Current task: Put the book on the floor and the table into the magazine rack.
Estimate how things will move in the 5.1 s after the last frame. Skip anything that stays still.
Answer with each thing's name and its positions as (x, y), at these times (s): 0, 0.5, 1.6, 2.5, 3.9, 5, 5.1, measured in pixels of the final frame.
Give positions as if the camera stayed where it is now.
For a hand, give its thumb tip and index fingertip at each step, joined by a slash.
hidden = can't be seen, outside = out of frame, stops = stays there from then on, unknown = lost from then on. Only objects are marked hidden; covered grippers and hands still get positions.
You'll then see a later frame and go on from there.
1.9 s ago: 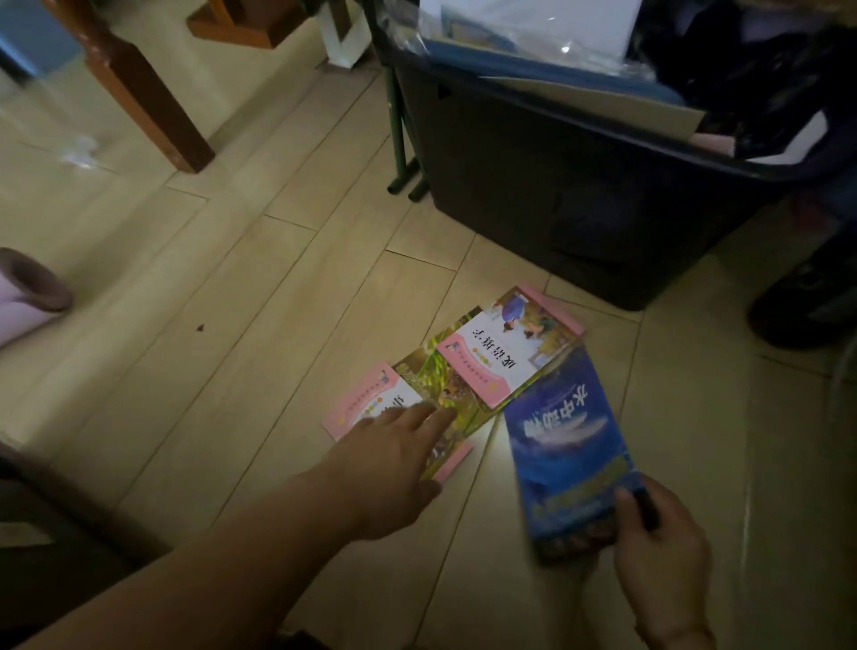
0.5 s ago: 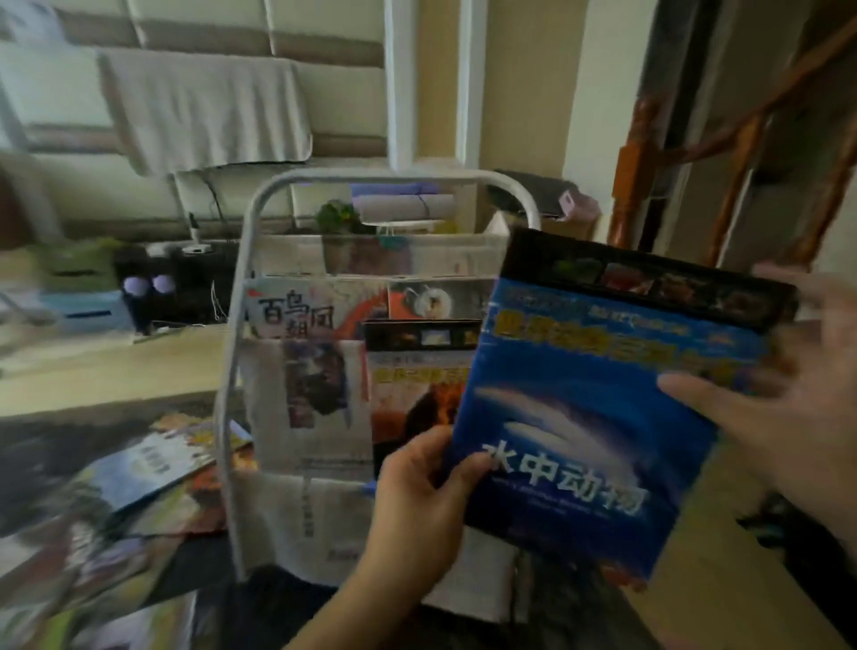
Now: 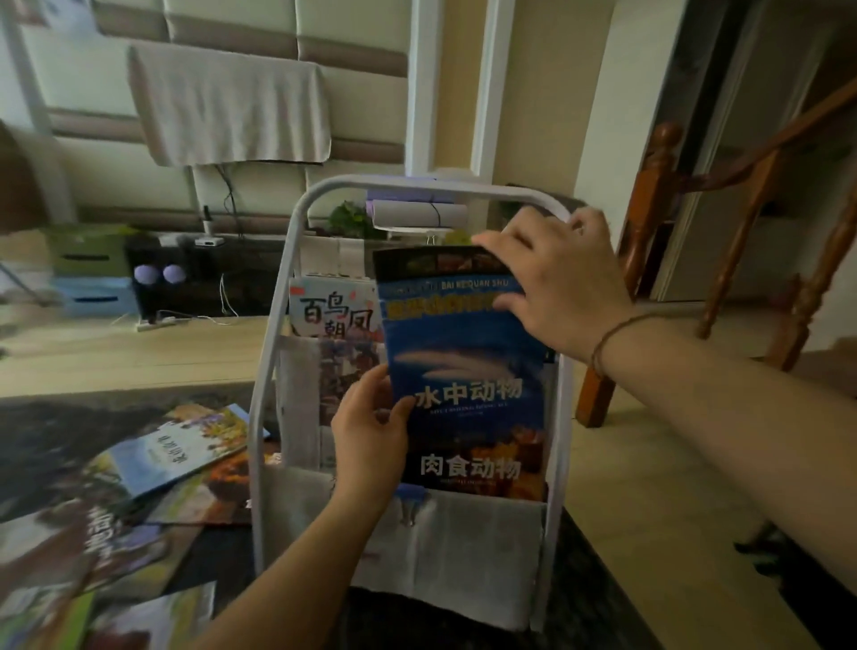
blue shark book: (466, 351) (475, 417) (420, 420) (420, 420) (420, 420) hidden hidden
camel cover book: (150, 620) (150, 620) (150, 620) outside (459, 335) (470, 424) (471, 425)
left hand: (408, 396)/(402, 364) (404, 444)/(407, 434) (300, 550)/(298, 507) outside (376, 398)/(383, 395) (406, 453)/(408, 460) (407, 450)/(411, 449)
right hand: (493, 303)/(484, 233) (504, 383)/(508, 320) (339, 532)/(327, 476) outside/(166, 597) (472, 284)/(470, 216) (494, 378)/(490, 315) (494, 377)/(488, 313)

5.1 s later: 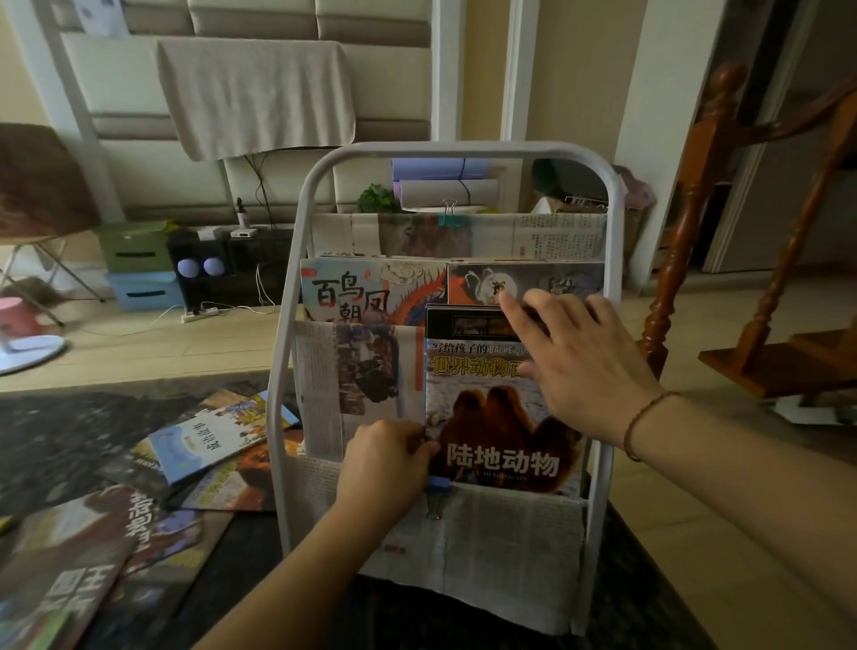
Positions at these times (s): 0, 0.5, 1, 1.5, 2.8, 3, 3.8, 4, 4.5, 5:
camel cover book: (502, 413) (515, 397) (515, 397) (515, 397) (515, 397) (515, 397) (515, 397) (515, 397) hidden hidden
brown woodpecker book: (60, 576) (60, 576) (60, 576) outside (162, 562) outside (523, 316) (519, 324) (517, 410) (492, 461)
left hand: (432, 440)/(436, 439) (364, 473)/(365, 430) outside/(15, 647) outside outside/(165, 644) outside (422, 331)/(427, 323) (426, 335)/(423, 326) (432, 407)/(430, 412) (395, 431)/(400, 417)
right hand: (525, 361)/(517, 289) (481, 398)/(476, 314) outside/(80, 583) (57, 608)/(115, 544) (279, 622)/(292, 584) (357, 538)/(357, 503) (515, 226)/(490, 154) (513, 242)/(494, 180) (516, 336)/(502, 277) (499, 360)/(479, 296)

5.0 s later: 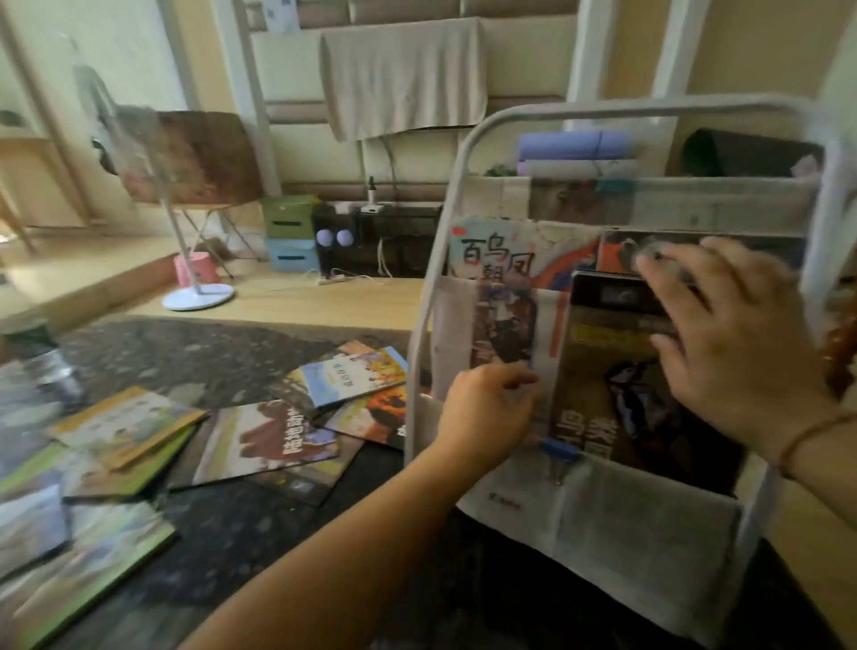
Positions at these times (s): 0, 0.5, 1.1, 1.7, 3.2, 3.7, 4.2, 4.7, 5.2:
camel cover book: (257, 440) (257, 440) (277, 459) (281, 468) (626, 392) (657, 306) (641, 391) (642, 404) (642, 404)
left hand: (536, 390)/(541, 378) (288, 485)/(272, 448) (270, 517)/(265, 473) (258, 505)/(270, 506) (529, 471)/(545, 453) (586, 358)/(587, 348) (564, 412)/(562, 433) (526, 430)/(530, 394) (317, 511)/(315, 469)
right hand: (665, 334)/(653, 263) (327, 507)/(320, 442) (313, 473)/(319, 477) (324, 506)/(310, 506) (705, 304)/(702, 197) (728, 228)/(740, 147) (706, 349)/(725, 279) (666, 362)/(686, 276) (319, 527)/(333, 469)

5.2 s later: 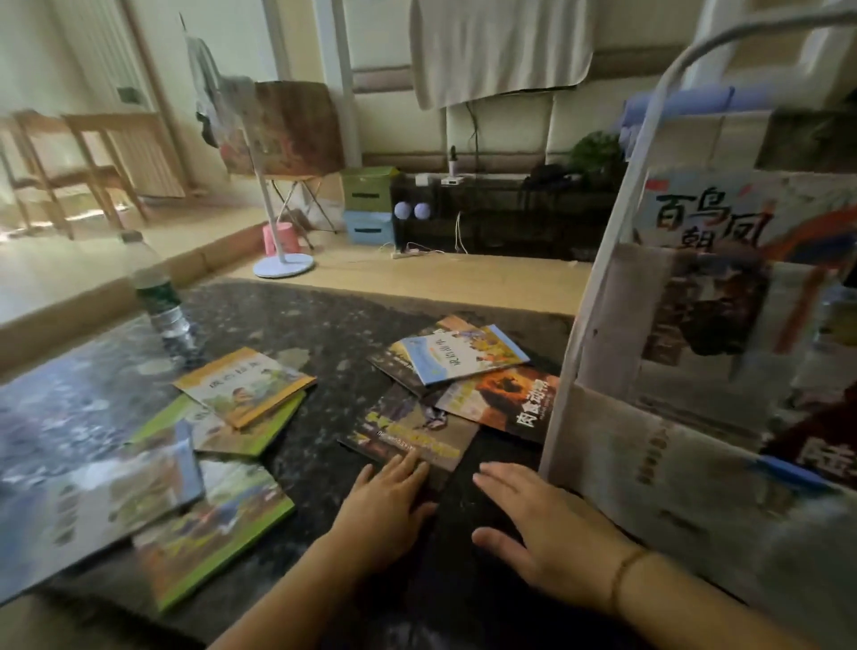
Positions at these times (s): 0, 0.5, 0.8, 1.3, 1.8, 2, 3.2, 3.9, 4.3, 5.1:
brown woodpecker book: (412, 429) (403, 447) (395, 458) (413, 532) (483, 633) (548, 571) (849, 376) outside stops
small light blue storybook: (463, 352) (463, 352) (463, 352) (463, 352) (463, 352) (463, 352) (463, 352) (463, 352) (463, 352) (433, 376)
left hand: (438, 500)/(430, 453) (418, 542)/(421, 485) (429, 567)/(421, 498) (433, 579)/(457, 503) (551, 526)/(553, 527) (531, 468)/(548, 491) (814, 369)/(819, 361) (677, 378)/(685, 368) (451, 409)/(445, 395) (392, 446)/(396, 428)
right hand: (481, 533)/(465, 458) (438, 497)/(444, 470) (453, 482)/(449, 482) (467, 590)/(458, 607) outside outside/(719, 641) outside outside (557, 522)/(524, 482) (398, 425)/(406, 397)

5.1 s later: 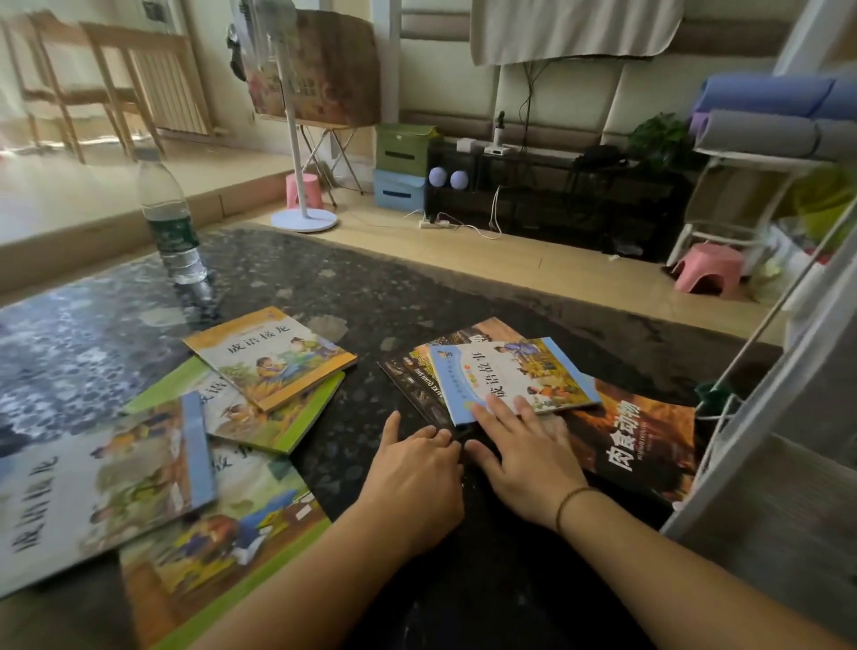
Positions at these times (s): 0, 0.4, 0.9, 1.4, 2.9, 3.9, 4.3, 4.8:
crocodile cover book: (431, 373) (431, 373) (452, 378) (454, 388) outside outside outside outside
small light blue storybook: (513, 378) (533, 348) (548, 378) stops
left hand: (462, 464)/(461, 437) (464, 476)/(454, 458) (439, 463)/(463, 447) (415, 415)/(428, 433) outside outside outside (594, 484)/(580, 442)
right hand: (466, 435)/(472, 398) (478, 385)/(497, 358) (458, 446)/(444, 397) (460, 431)/(459, 424) unknown

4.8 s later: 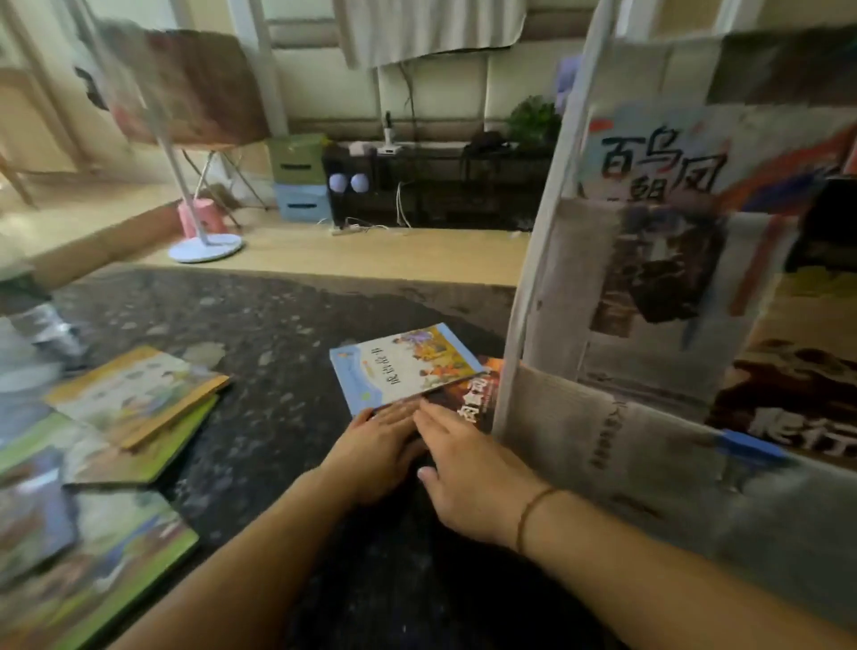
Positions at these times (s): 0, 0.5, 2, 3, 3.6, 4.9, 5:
lion cover book: (466, 397) (425, 409) outside outside outside outside outside
small light blue storybook: (406, 367) (359, 371) (368, 427) stops
left hand: (427, 439)/(432, 407) (349, 428)/(363, 404) outside outside/(841, 257) (775, 399)/(747, 370) (828, 359)/(844, 349) outside
right hand: (417, 459)/(411, 392) (403, 450)/(402, 424) (296, 539)/(296, 505) outside outside outside outside

